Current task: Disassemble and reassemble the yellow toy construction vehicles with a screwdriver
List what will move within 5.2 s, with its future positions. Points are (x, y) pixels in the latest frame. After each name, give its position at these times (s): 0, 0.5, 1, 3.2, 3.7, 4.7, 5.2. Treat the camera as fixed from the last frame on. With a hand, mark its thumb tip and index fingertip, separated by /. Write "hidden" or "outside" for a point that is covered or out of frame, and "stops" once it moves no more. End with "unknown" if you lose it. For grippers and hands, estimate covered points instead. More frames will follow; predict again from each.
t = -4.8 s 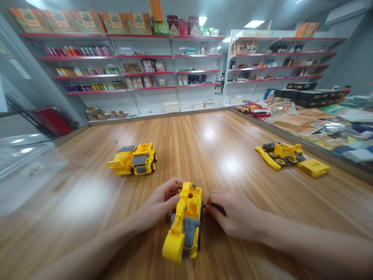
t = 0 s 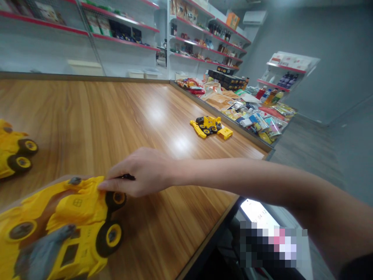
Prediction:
yellow toy excavator: hidden hidden (53, 244) (64, 238) (64, 241) (73, 239) (77, 235)
small black screwdriver: (125, 177) (125, 179) (134, 188) hidden (139, 185) (135, 195) (130, 195)
black toy wheel with yellow hub: hidden hidden (106, 199) (113, 195) (110, 198) (108, 203) (110, 202)
black toy wheel with yellow hub: hidden hidden (101, 239) (111, 231) (108, 235) stops
right hand: (99, 189)/(114, 192) (110, 186)/(124, 191) (125, 194)/(139, 199) (97, 250)/(125, 256) (126, 194)/(130, 199) (130, 198)/(140, 203) (132, 195)/(143, 201)

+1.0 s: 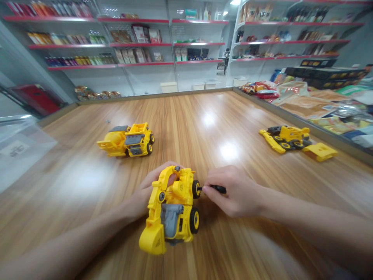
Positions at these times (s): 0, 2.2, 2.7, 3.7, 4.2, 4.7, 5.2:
yellow toy excavator: (171, 208) (174, 206) (175, 208) (180, 210) stops
small black screwdriver: (214, 188) hidden (216, 186) (211, 193) (207, 192) stops
left hand: (175, 177)/(183, 177) (177, 177)/(185, 176) (178, 178)/(184, 179) (183, 179)/(185, 183) stops
right hand: (208, 190)/(218, 200) (218, 235)/(231, 253) (207, 190)/(208, 196) (208, 195)/(214, 203) (209, 192)/(217, 202) (208, 192)/(213, 200) (209, 193)/(211, 198)

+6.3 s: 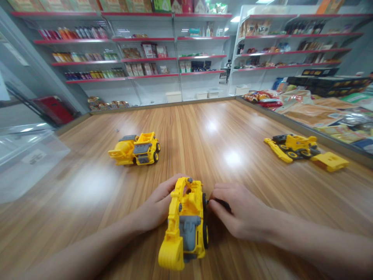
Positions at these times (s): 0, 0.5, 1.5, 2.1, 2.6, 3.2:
yellow toy excavator: (186, 220) (186, 220) (186, 220) (182, 218) (175, 213) (176, 218)
black toy wheel with yellow hub: (205, 202) (204, 202) (205, 202) (204, 201) (201, 193) (205, 195)
black toy wheel with yellow hub: (206, 236) (206, 236) (206, 235) (205, 232) (201, 225) (203, 232)
left hand: (187, 188)/(192, 191) (187, 189)/(192, 192) (188, 188)/(191, 193) (186, 188)/(190, 190) (178, 188)/(183, 183) (181, 190)/(187, 185)
right hand: (214, 204)/(219, 212) (215, 204)/(217, 212) (218, 209)/(213, 204) (213, 202)/(211, 204) (209, 207)/(203, 185) (212, 205)/(207, 191)

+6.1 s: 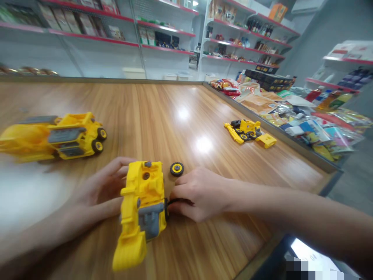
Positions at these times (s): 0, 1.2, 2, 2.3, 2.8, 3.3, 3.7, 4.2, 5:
yellow toy excavator: (143, 206) (136, 200) (137, 204) (139, 207) (131, 208) (127, 209) (125, 209) (123, 209) (120, 211)
black toy wheel with yellow hub: (167, 208) (153, 203) (149, 210) (147, 211) (145, 212) (142, 214) (141, 215) (141, 215) (151, 214)
left hand: (128, 208)/(137, 173) (125, 198)/(140, 164) (121, 200)/(133, 169) (128, 185)/(130, 174) (127, 179)/(125, 177) (124, 182)/(124, 174) (122, 182)/(123, 175) (121, 181)/(120, 177) (122, 181)/(120, 177)
right hand: (171, 209)/(178, 203) (177, 201)/(188, 207) (176, 205)/(188, 211) (172, 206)/(185, 213) (173, 208)/(181, 214) (171, 209)/(178, 213) (171, 209)/(171, 212) (172, 210)/(170, 210) (166, 219)/(160, 207)

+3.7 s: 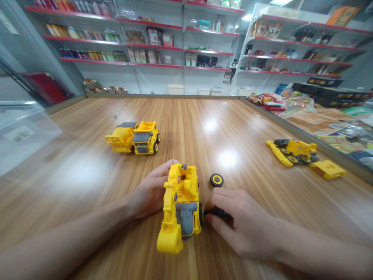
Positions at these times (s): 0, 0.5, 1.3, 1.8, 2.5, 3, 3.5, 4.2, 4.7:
yellow toy excavator: (181, 205) (179, 204) (178, 205) (171, 203) (172, 202) (172, 202) (174, 203) (194, 190) (198, 182)
small black screwdriver: (218, 212) (218, 212) (216, 216) (224, 205) (224, 206) (245, 186) (238, 180) (234, 210) (244, 174)
black toy wheel with yellow hub: (201, 214) (201, 214) (201, 216) (210, 205) (209, 202) (236, 184) (228, 177) (231, 176) (231, 176)
left hand: (179, 181)/(181, 175) (179, 180)/(179, 176) (181, 181)/(180, 177) (176, 174)/(179, 173) (175, 175)/(178, 175) (175, 175)/(178, 173) (176, 176)/(177, 174) (182, 170)/(190, 165) (187, 191)/(201, 179)
right hand: (213, 218)/(213, 221) (215, 219)/(212, 219) (208, 226)/(201, 213) (220, 214)/(217, 204) (222, 211)/(213, 205) (242, 188)/(248, 192) (235, 182)/(235, 182) (212, 235)/(213, 180) (227, 168)/(220, 176)

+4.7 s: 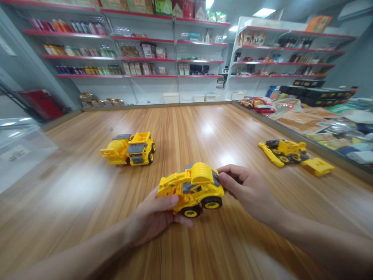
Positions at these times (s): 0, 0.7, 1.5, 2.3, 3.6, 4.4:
yellow toy excavator: (191, 189) (184, 175) (188, 189) (191, 215) (190, 208) (190, 206)
small black screwdriver: (234, 178) (229, 188) (230, 188) (229, 197) (226, 193) (226, 192)
left hand: (180, 199)/(194, 186) (181, 188)/(190, 185) (168, 199)/(193, 194) (185, 219)/(194, 181) (186, 209)/(191, 174) (187, 209)/(194, 176)
right hand: (217, 174)/(213, 181) (217, 184)/(215, 199) (219, 187)/(219, 198) (217, 196)/(224, 212) (219, 193)/(219, 199) (219, 193)/(218, 195)

